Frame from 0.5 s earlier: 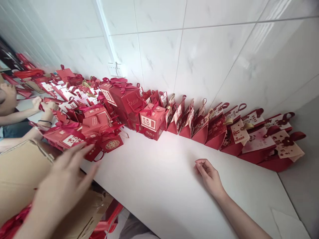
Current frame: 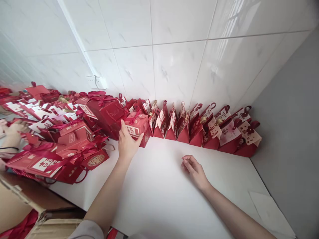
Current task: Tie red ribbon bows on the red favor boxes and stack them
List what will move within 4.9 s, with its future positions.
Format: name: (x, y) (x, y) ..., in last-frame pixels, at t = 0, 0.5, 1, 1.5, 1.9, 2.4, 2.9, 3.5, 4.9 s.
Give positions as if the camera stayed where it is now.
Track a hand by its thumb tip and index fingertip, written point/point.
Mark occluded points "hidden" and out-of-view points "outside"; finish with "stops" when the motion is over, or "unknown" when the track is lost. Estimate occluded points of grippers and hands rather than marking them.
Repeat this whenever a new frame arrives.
small red favor box with ribbon bow: (138, 128) (162, 151) (175, 160) (176, 159) (177, 159) (177, 155) (181, 157) (178, 160) (176, 163)
left hand: (143, 134)/(122, 120) (160, 164)/(150, 141) (175, 207)/(176, 200) (173, 150)/(172, 149) (169, 154)/(169, 152) (173, 151)/(170, 151) (174, 156)/(173, 157) (172, 153)/(169, 156) (179, 165)/(176, 163)
right hand: (185, 160)/(183, 160) (186, 158)/(184, 159) (193, 155)/(191, 153) (186, 168)/(187, 162) (191, 149)/(191, 151) (173, 167)/(168, 167) (188, 173)/(187, 176) (180, 187)/(174, 185) (184, 162)/(187, 164)

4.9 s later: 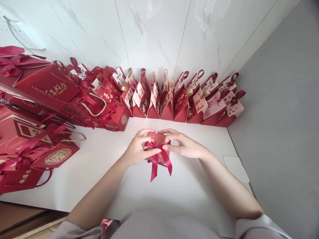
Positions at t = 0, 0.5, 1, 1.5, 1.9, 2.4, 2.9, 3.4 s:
left hand: (160, 150)/(157, 148) (157, 152)/(158, 144) (150, 144)/(149, 151) (149, 143)/(146, 150) (149, 142)/(144, 150) (151, 140)/(145, 148) (156, 143)/(152, 147) (157, 142)/(153, 146)
right hand: (165, 148)/(168, 149) (165, 141)/(167, 143) (169, 157)/(182, 161) (172, 157)/(176, 163) (173, 158)/(176, 162) (180, 159)/(184, 164) (169, 156)/(170, 153) (167, 158)/(167, 163)

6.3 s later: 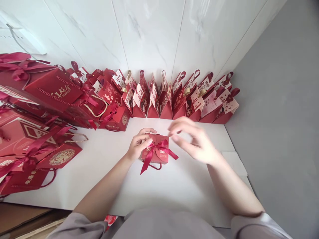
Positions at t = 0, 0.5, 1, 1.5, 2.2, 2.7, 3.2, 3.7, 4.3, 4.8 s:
left hand: (151, 140)/(150, 149) (152, 140)/(149, 149) (150, 139)/(147, 147) (149, 139)/(147, 147) (153, 138)/(145, 146) (151, 136)/(148, 145) (150, 136)/(150, 145) (149, 138)/(144, 145) (152, 141)/(147, 144) (154, 143)/(154, 144)
right hand: (171, 141)/(166, 137) (163, 137)/(164, 144) (163, 142)/(167, 147) (163, 138)/(162, 138) (164, 143)/(167, 147) (172, 152)/(182, 158) (158, 146)/(156, 144) (155, 146)/(154, 146) (163, 148)/(167, 143) (168, 149)/(168, 156)

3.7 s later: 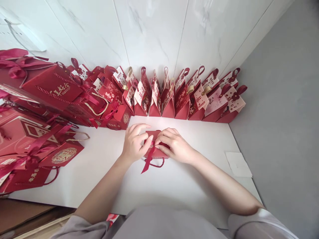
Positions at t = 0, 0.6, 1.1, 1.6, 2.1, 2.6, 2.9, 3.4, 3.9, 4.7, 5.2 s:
left hand: (151, 137)/(146, 144) (154, 140)/(149, 144) (157, 143)/(156, 143) (146, 139)/(138, 141) (152, 159)/(147, 171) (149, 166)/(145, 176) (148, 167)/(144, 176) (145, 174)/(139, 172) (156, 144)/(155, 144) (155, 140)/(151, 148) (154, 141)/(151, 148)
right hand: (157, 146)/(156, 146) (166, 147)/(170, 143) (170, 149)/(171, 156) (173, 130)/(170, 133) (164, 138)/(166, 144) (165, 138)/(169, 145) (164, 138)/(167, 144) (166, 139)/(168, 144) (167, 140)/(170, 146) (167, 144)/(170, 150) (168, 146)/(170, 152)

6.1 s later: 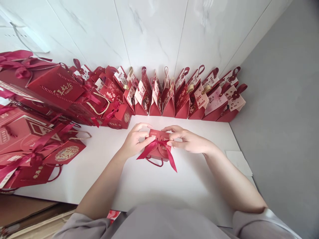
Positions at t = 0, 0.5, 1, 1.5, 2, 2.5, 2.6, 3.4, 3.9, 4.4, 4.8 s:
small red favor box with ribbon bow: (159, 145) (159, 144) (160, 139) (160, 138) (160, 138) (162, 137) (163, 138) (163, 142) (164, 140) (165, 140) (167, 140)
left hand: (153, 137)/(149, 143) (153, 150)/(139, 158) (151, 137)/(147, 151) (151, 141)/(143, 151) (148, 142)/(141, 152) (147, 141)/(145, 147) (149, 147)/(146, 152) (157, 153)/(150, 163) (156, 153)/(152, 162) (155, 150)/(152, 155) (154, 155)/(153, 158)
right hand: (168, 144)/(170, 150) (169, 140)/(168, 146) (168, 140)/(170, 143) (169, 135)/(169, 141) (169, 135)/(173, 141) (173, 126)/(167, 131) (172, 126)/(167, 133) (170, 136)/(172, 140) (169, 136)/(172, 141) (170, 131)/(174, 139) (176, 126)/(177, 137)

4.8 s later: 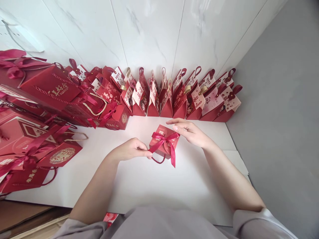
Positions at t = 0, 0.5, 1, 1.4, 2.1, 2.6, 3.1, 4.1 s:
small red favor box with ribbon bow: (164, 141) (164, 141) (160, 142) (153, 145) (148, 146) (146, 138) (146, 142) (154, 132)
left hand: (152, 156)/(151, 160) (152, 135)/(152, 130) (151, 141)/(154, 133) (147, 139)/(142, 143) (147, 138)/(138, 139) (139, 131)/(136, 135) (138, 132)/(139, 128) (154, 139)/(150, 121)
right hand: (173, 127)/(174, 138) (175, 137)/(172, 127) (173, 141)/(167, 133) (164, 142)/(160, 137) (159, 160)/(152, 145) (151, 155)/(159, 124) (151, 155)/(158, 128) (157, 144)/(169, 120)

